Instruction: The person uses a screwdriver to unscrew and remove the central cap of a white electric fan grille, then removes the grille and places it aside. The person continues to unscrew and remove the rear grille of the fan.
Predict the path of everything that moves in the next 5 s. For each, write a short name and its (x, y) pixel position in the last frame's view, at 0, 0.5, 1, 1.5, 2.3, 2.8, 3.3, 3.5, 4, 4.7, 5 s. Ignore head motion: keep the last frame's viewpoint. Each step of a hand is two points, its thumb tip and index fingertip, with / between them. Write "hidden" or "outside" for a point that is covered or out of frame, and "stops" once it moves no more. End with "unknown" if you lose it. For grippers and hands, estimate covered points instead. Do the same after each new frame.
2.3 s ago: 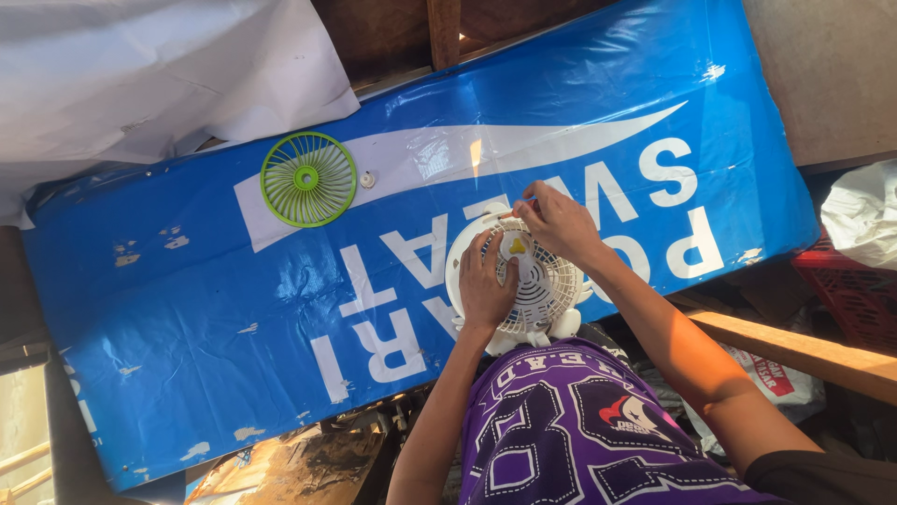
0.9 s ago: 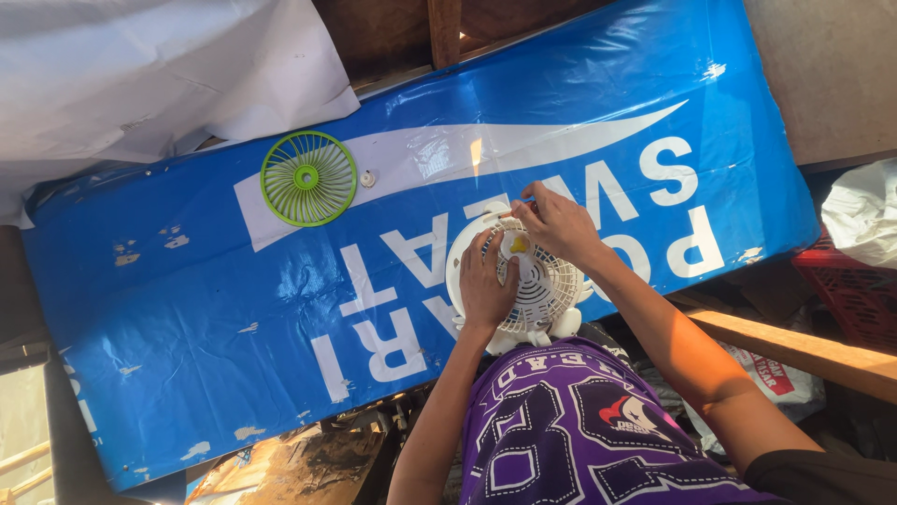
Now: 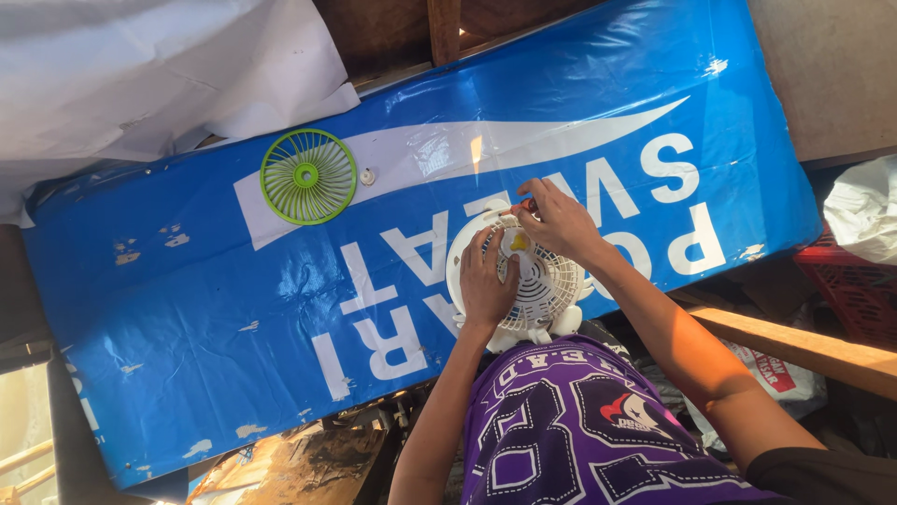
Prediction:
small orange-handled screwdriver: (516, 209) (514, 212) (515, 210) (512, 212) (493, 207) (502, 205) (512, 206) stops
white electric fan: (516, 275) (516, 276) (516, 276) (516, 276) (515, 273) (530, 266) stops
left hand: (514, 258)/(500, 230) (515, 258)/(501, 230) (515, 258)/(501, 230) (512, 254)/(498, 228) (496, 208)/(496, 190) (492, 211)/(487, 194) (510, 217)/(506, 193) stops
right hand: (517, 209)/(522, 194) (521, 202)/(527, 200) (518, 208)/(524, 191) (519, 205)/(522, 194) (514, 247)/(520, 213) (528, 241)/(535, 205) stops

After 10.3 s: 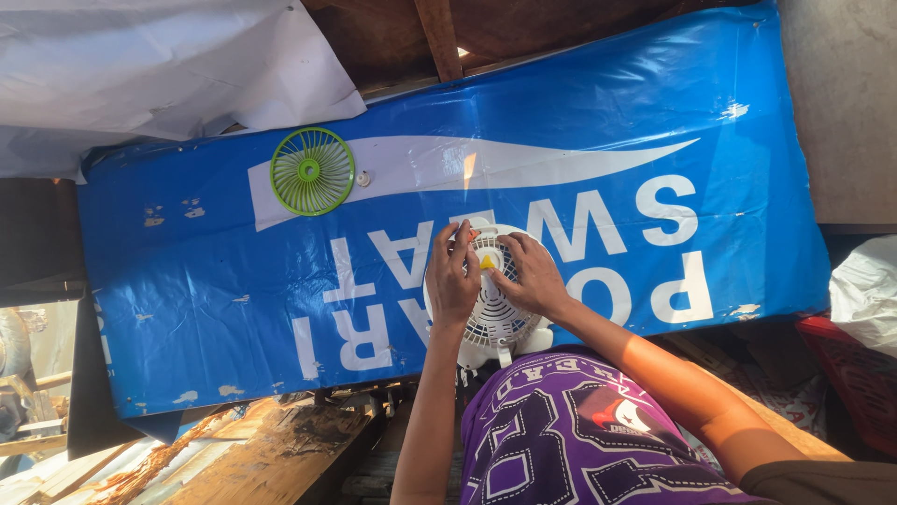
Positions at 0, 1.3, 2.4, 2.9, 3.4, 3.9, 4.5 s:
left hand: (469, 248)/(469, 224) (468, 247)/(467, 224) (475, 246)/(471, 224) (481, 261)/(457, 237) (481, 268)/(463, 246) (484, 271)/(467, 248) (488, 273)/(469, 250)
right hand: (493, 273)/(503, 237) (493, 272)/(504, 236) (487, 259)/(495, 220) (472, 220)/(487, 223) (483, 215)/(492, 213) (485, 228)/(485, 197) (493, 229)/(498, 214)

